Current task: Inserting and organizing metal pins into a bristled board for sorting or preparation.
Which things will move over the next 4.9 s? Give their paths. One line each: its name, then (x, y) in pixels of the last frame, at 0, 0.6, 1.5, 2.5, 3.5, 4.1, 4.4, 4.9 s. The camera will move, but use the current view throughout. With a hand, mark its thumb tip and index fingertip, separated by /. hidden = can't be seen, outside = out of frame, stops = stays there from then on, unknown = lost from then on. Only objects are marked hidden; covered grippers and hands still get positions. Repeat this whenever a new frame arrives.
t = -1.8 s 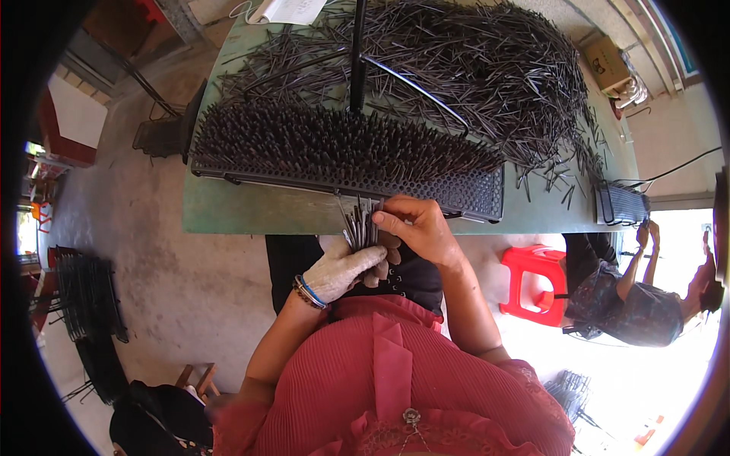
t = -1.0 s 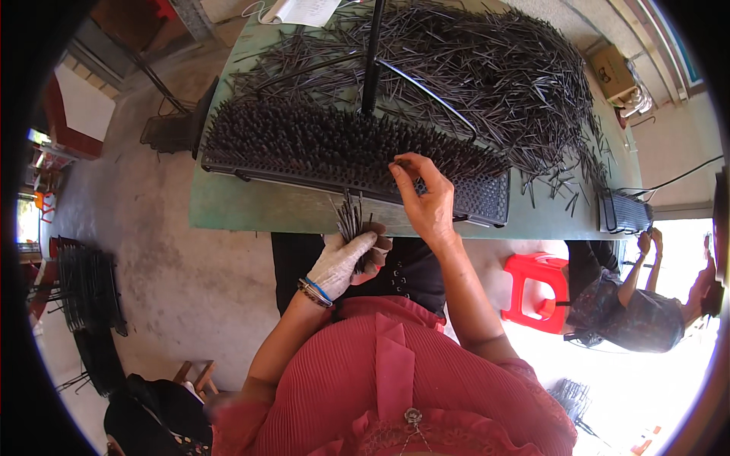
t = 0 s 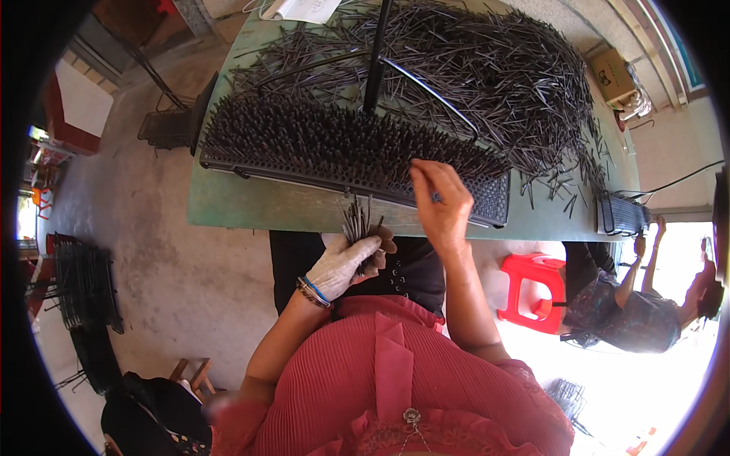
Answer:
bundle of dark metal pins: (359, 226) (369, 227) (378, 233) (373, 227) (375, 229) (375, 231) (370, 227) (368, 226)
left hand: (375, 239)/(388, 240) (385, 244)/(398, 243) (394, 252)/(406, 252) (386, 241)/(393, 241) (387, 244)/(397, 245) (393, 246)/(401, 249) (386, 237)/(397, 239) (383, 238)/(393, 236)
right hand: (415, 173)/(416, 164) (419, 192)/(419, 178) (396, 217)/(392, 214) (420, 181)/(425, 164) (418, 176)/(424, 158) (386, 225)/(391, 223) (403, 209)/(400, 206) (412, 172)/(412, 164)

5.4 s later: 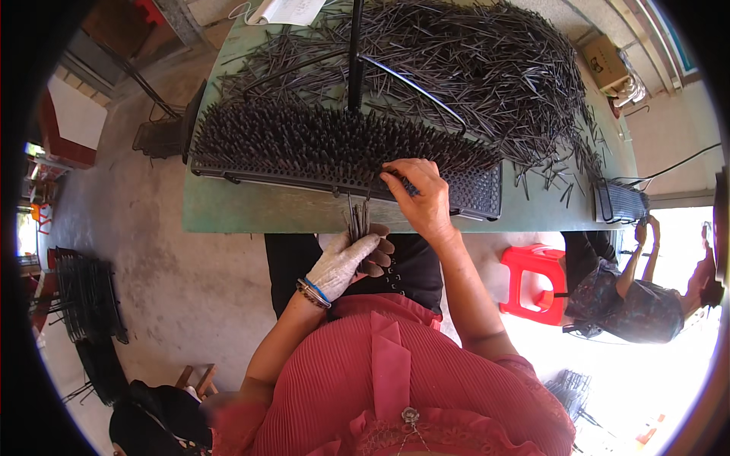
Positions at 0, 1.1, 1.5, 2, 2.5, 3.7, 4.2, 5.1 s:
bundle of dark metal pins: hidden (362, 226) (362, 224) (366, 223) (363, 222) (371, 230) (374, 231) (380, 239)
right hand: (388, 177)/(389, 167) (385, 196)/(387, 186) (408, 190)/(402, 187) (398, 194)/(392, 190) (397, 198)/(398, 185) (415, 172)/(413, 162) (416, 171)/(416, 164) (389, 214)/(384, 206)

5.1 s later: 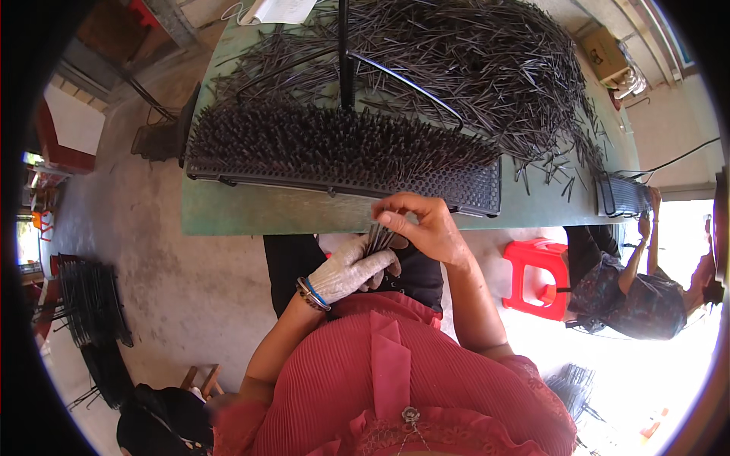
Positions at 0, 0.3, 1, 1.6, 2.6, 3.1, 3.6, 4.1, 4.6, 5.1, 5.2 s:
left hand: (391, 253)/(400, 246) (389, 251)/(395, 247) (382, 241)/(392, 240) (388, 237)/(399, 237) (385, 245)/(394, 246) (387, 247)/(397, 247) (390, 247)/(401, 247) (392, 239)/(405, 247) (389, 234)/(402, 238) (391, 240)/(401, 243) (391, 241)/(402, 243)
right hand: (385, 214)/(381, 205) (436, 172)/(440, 158) (403, 183)/(406, 171) (429, 200)/(426, 193) (459, 162)/(462, 153) (446, 169)/(451, 150) (450, 166)/(446, 147) (418, 204)/(417, 192) (421, 206)/(417, 206) (448, 166)/(451, 157) (442, 166)/(446, 157)

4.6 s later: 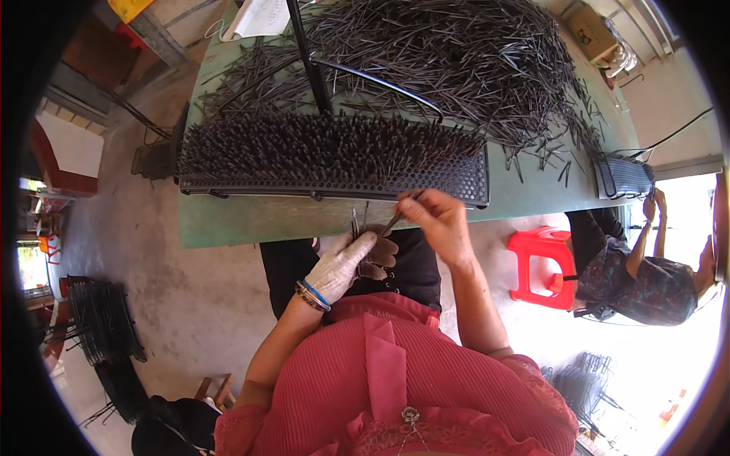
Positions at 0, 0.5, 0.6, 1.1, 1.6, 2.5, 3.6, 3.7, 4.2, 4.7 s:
bundle of dark metal pins: (359, 227) (364, 230) (365, 231) (365, 231) (366, 230) (373, 237) (368, 238) stops
left hand: (373, 233)/(389, 237) (377, 240)/(390, 242) (377, 241)/(390, 242) (376, 241)/(389, 242) (377, 243)/(391, 242) (385, 249)/(395, 255) (372, 247)/(385, 239) stops
right hand: (404, 203)/(401, 204) (429, 160)/(432, 151) (423, 161)/(426, 151) (415, 164)/(419, 154) (417, 163)/(419, 149) (371, 227)/(375, 226) (421, 161)/(426, 149) (419, 162)/(423, 150) (417, 171)/(418, 155) (408, 172)/(405, 154)

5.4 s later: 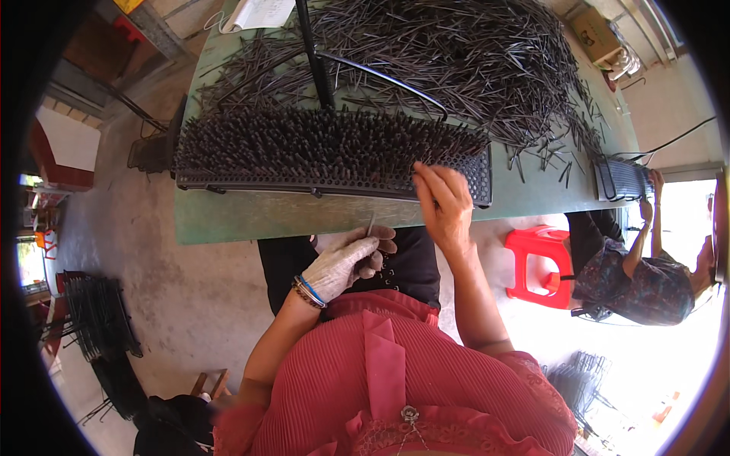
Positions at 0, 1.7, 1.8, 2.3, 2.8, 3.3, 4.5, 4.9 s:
black perforated pin rack with handle: (333, 156) (352, 150) (354, 150) (348, 145) (339, 144) (345, 140) stops
bundle of dark metal pins: hidden hidden hidden hidden hidden hidden (378, 52) (400, 41)
left hand: (372, 239)/(389, 236) (391, 170)/(391, 163) (390, 170)/(390, 164) (387, 166)/(387, 144) (380, 95)/(375, 72) (398, 85)/(378, 34) (365, 58)/(359, 45) (418, 22)/(415, 31)
right hand: (410, 185)/(412, 167) (483, 169)/(489, 156) (493, 168)/(499, 157) (479, 175)/(478, 168) (458, 166)/(449, 164) (488, 171)/(490, 170) stops

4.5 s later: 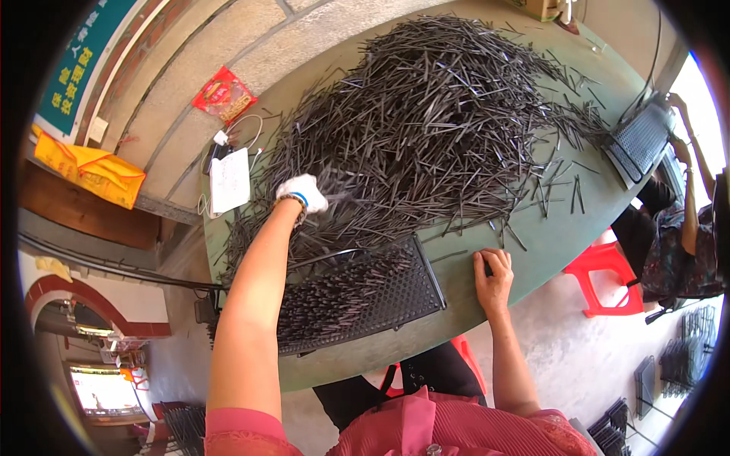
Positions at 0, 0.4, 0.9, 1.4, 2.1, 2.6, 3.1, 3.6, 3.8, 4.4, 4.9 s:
bundle of dark metal pins: (328, 189) (326, 187) (406, 158) (488, 215) (476, 221) (486, 225) (476, 233) (486, 257) (468, 299) (398, 341) (395, 339)
left hand: (319, 206)/(311, 191) (329, 156)/(333, 165) (422, 148)/(421, 149) (496, 222)/(484, 210) (493, 223)/(480, 212) (500, 233)/(489, 214) (492, 232)/(467, 212) (499, 248)/(501, 241) (486, 310)/(489, 296) (410, 351)/(417, 339) (405, 344)/(414, 335)
right hand: (478, 256)/(480, 256) (477, 254)/(480, 254) (498, 249)/(498, 249) (516, 250)/(518, 251) (490, 255)/(495, 246) (487, 259)/(494, 247) (512, 258)/(513, 251) (510, 251)/(511, 250) (513, 256)/(501, 254) (412, 313)/(412, 310) (403, 249)/(400, 238)

